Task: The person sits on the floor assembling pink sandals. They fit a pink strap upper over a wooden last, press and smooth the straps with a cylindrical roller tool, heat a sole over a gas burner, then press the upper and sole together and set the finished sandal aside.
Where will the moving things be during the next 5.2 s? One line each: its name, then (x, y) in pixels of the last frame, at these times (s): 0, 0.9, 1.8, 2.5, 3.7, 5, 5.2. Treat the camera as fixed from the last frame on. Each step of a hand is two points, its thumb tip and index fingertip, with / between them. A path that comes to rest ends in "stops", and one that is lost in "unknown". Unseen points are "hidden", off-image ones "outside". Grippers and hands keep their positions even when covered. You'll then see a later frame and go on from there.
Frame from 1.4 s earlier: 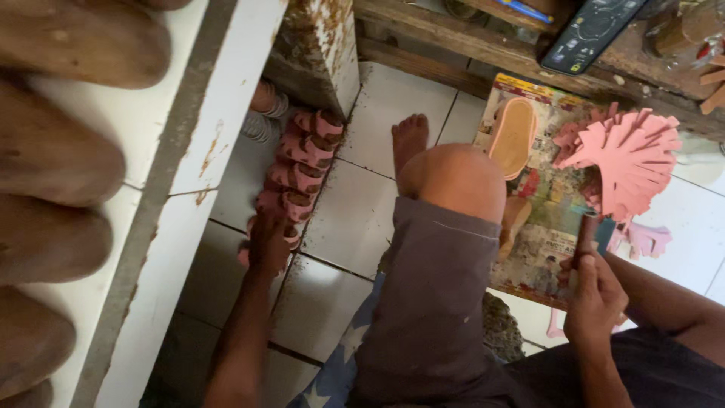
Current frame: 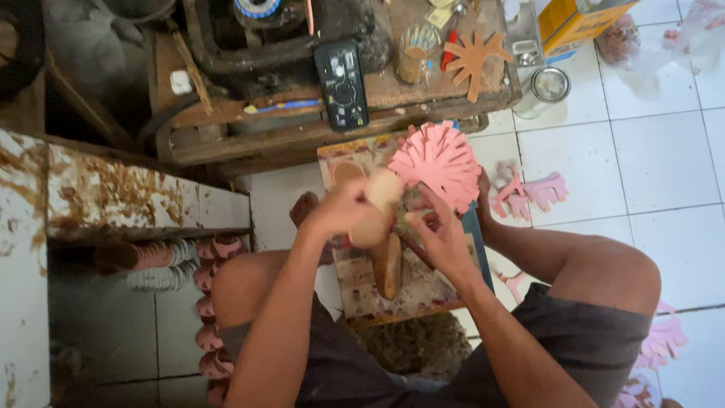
wooden shoe last: (387, 267) (387, 267) (387, 267) (395, 261) (444, 334) (401, 291) (411, 287)
pink sole with tan face: (309, 16) outside (280, 157) (325, 252) (419, 308) (387, 282) (395, 277)
pink sole with tan face: (375, 207) (357, 49) outside stops
left hand: (386, 203)/(385, 187) outside (269, 172)/(271, 164) (323, 276)/(306, 243) outside/(418, 279) (417, 319)/(376, 252) (438, 310)/(395, 246)
right hand: (403, 213)/(416, 180) (357, 56)/(358, 60) (312, 53)/(340, 34) (403, 270)/(401, 259) (450, 364)/(488, 335) (419, 200)/(432, 162) (426, 189)/(424, 157)

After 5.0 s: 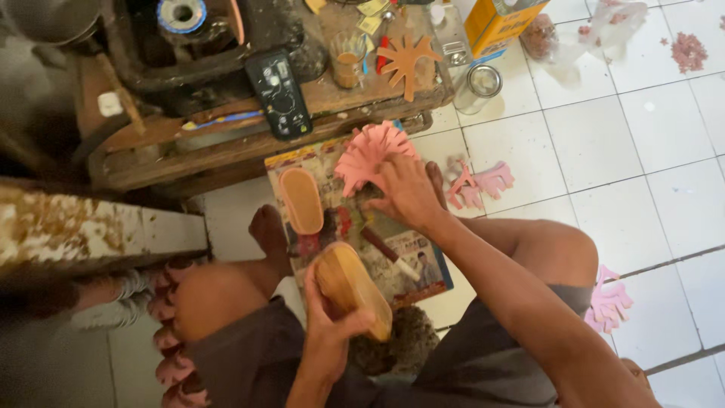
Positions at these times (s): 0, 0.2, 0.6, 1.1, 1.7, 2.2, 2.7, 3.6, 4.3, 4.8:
wooden shoe last: (353, 290) (363, 281) (392, 172) (399, 248) (373, 307) outside outside outside outside outside
pink strap upper: (374, 156) (373, 155) (420, 122) (452, 231) (439, 265) (378, 369) outside outside outside outside
left hand: (368, 314)/(327, 255) (387, 303)/(345, 247) (413, 175)/(378, 132) (421, 298)/(364, 197) (386, 332)/(334, 250) outside/(400, 325) outside/(351, 396) outside outside outside
right hand: (364, 200)/(371, 162) (370, 189)/(364, 158) (423, 121)/(429, 102) (413, 288)/(434, 252) (435, 325)/(434, 299) (417, 389)/(416, 377) outside/(408, 392) outside outside outside

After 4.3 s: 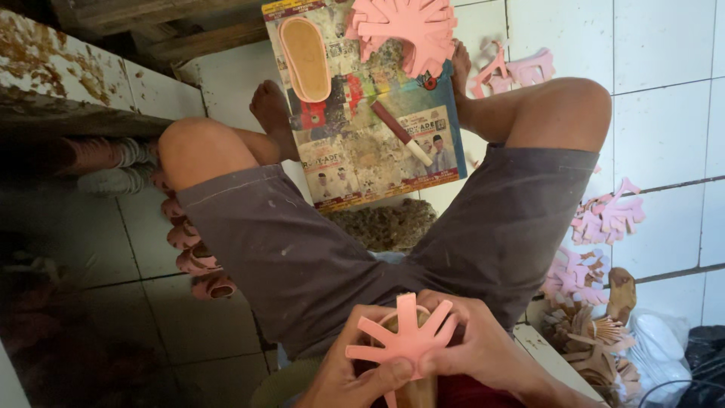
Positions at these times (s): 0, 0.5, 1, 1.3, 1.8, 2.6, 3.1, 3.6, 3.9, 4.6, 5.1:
wooden shoe last: (410, 368) (409, 364) (409, 365) (410, 368) (412, 372) (410, 378) (387, 394) (405, 378) (410, 376) (406, 391) (376, 402)
pink sole with tan face: hidden hidden hidden hidden hidden hidden (379, 360) (385, 359) (390, 359) (400, 358) (387, 369)
pink strap upper: (406, 342) (404, 337) (404, 339) (405, 341) (408, 343) (404, 354) (371, 372) (407, 354) (405, 350) (391, 365) (361, 382)
left hand: (402, 357)/(399, 317) (400, 354)/(402, 313) (401, 360)/(397, 316) (399, 359)/(397, 318) (402, 360)/(399, 320) (400, 374)/(394, 326) (345, 381)/(322, 336) (403, 365)/(408, 319) (403, 369)/(400, 324) (389, 382)/(381, 327) (351, 402)/(342, 354)
right hand: (422, 365)/(409, 327) (419, 354)/(407, 319) (419, 361)/(404, 319) (417, 360)/(406, 328) (420, 365)/(409, 329) (425, 372)/(407, 301) (414, 378)/(407, 369) (436, 395)/(430, 294) (424, 370)/(404, 329) (423, 384)/(408, 342) (415, 369)/(412, 372)

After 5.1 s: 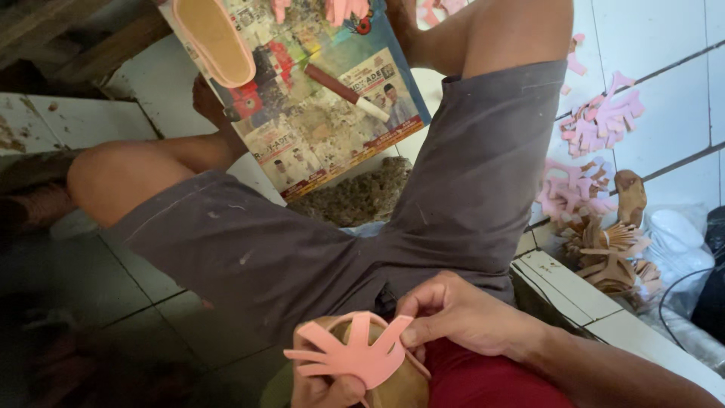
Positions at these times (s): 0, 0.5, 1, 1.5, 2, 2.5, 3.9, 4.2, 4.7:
wooden shoe last: (383, 372) (379, 376) (376, 386) (375, 382) (375, 380) (376, 388) (446, 338) (405, 321) (401, 333)
pink sole with tan face: (387, 338) (384, 342) (374, 349) (374, 348) (377, 344) (374, 355) (425, 313) hidden hidden
pink strap upper: (359, 359) (356, 364) (350, 383) (345, 380) (348, 374) (344, 388) (448, 312) (397, 286) (395, 301)
left hand: (357, 378)/(340, 334) (345, 376)/(329, 318) (341, 371)/(327, 319) (336, 372)/(330, 327) (334, 377)/(337, 340) (318, 377)/(334, 342) (394, 319)/(403, 322) (353, 294)/(371, 280) (357, 305)/(373, 297)
right hand: (407, 337)/(406, 339) (403, 336)/(399, 345) (389, 351)/(389, 353) (388, 351)/(384, 351) (394, 346)/(393, 347) (386, 360)/(394, 352) (474, 313)/(430, 270) (417, 280)/(387, 246) (399, 313)/(367, 274)

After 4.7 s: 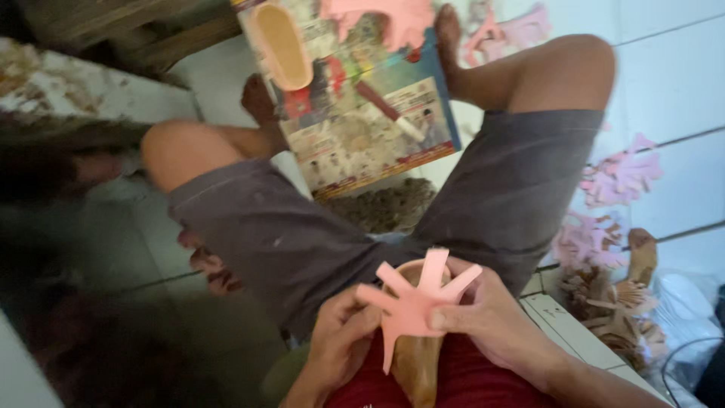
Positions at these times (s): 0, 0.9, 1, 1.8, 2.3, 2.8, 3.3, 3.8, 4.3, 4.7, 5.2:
wooden shoe last: (415, 340) (479, 347) (479, 348) (478, 357) (410, 351) (410, 361) (407, 352) (409, 358) (419, 389) (401, 348) (391, 362)
pink sole with tan face: hidden (466, 314) (465, 315) (453, 331) (396, 309) (395, 324) (398, 317) (395, 316) (393, 316) (391, 315) (380, 325)
pink strap upper: (412, 309) (477, 330) (476, 332) (463, 366) (412, 344) (418, 355) (413, 350) (418, 358) (432, 388) (400, 346) (380, 357)
left hand: (372, 309)/(387, 305) (438, 320)/(442, 319) (435, 327)/(441, 324) (435, 357)/(472, 242) (405, 342)/(396, 298) (412, 358)/(408, 317) (407, 358)/(399, 308) (412, 362)/(405, 315) (412, 386)/(417, 372) (390, 349)/(387, 310) (356, 367)/(357, 319)
right hand: (422, 315)/(393, 277) (530, 309)/(496, 295) (528, 311)/(493, 298) (510, 355)/(460, 293) (423, 336)/(396, 269) (407, 303)/(423, 308) (423, 301)/(411, 283) (441, 339)/(420, 317) (449, 377)/(440, 362) (463, 318)/(413, 295) (404, 318)/(402, 320)

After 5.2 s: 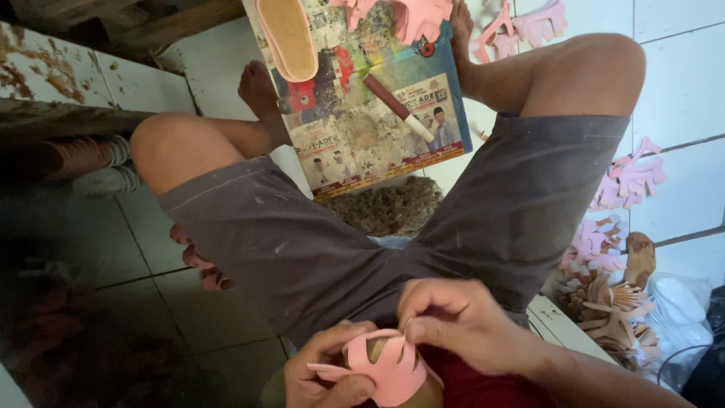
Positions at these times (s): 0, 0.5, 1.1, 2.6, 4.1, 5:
wooden shoe last: (397, 376) (406, 382) (412, 373) (449, 371) (412, 253) (368, 169)
pink sole with tan face: (385, 337) (406, 349) (406, 336) (441, 360) (411, 239) (375, 173)
pink strap upper: (385, 372) (404, 384) (413, 371) (450, 365) (405, 207) (370, 134)
left hand: (360, 381)/(361, 329) (389, 390)/(383, 332) (398, 387)/(397, 330) (427, 338)/(442, 263) (371, 188)/(400, 181) (365, 156)/(347, 135)
right hand: (411, 331)/(408, 332) (420, 344)/(330, 292) (431, 323)/(431, 329) (483, 368)/(451, 318) (423, 236)/(394, 236) (515, 193)/(527, 168)

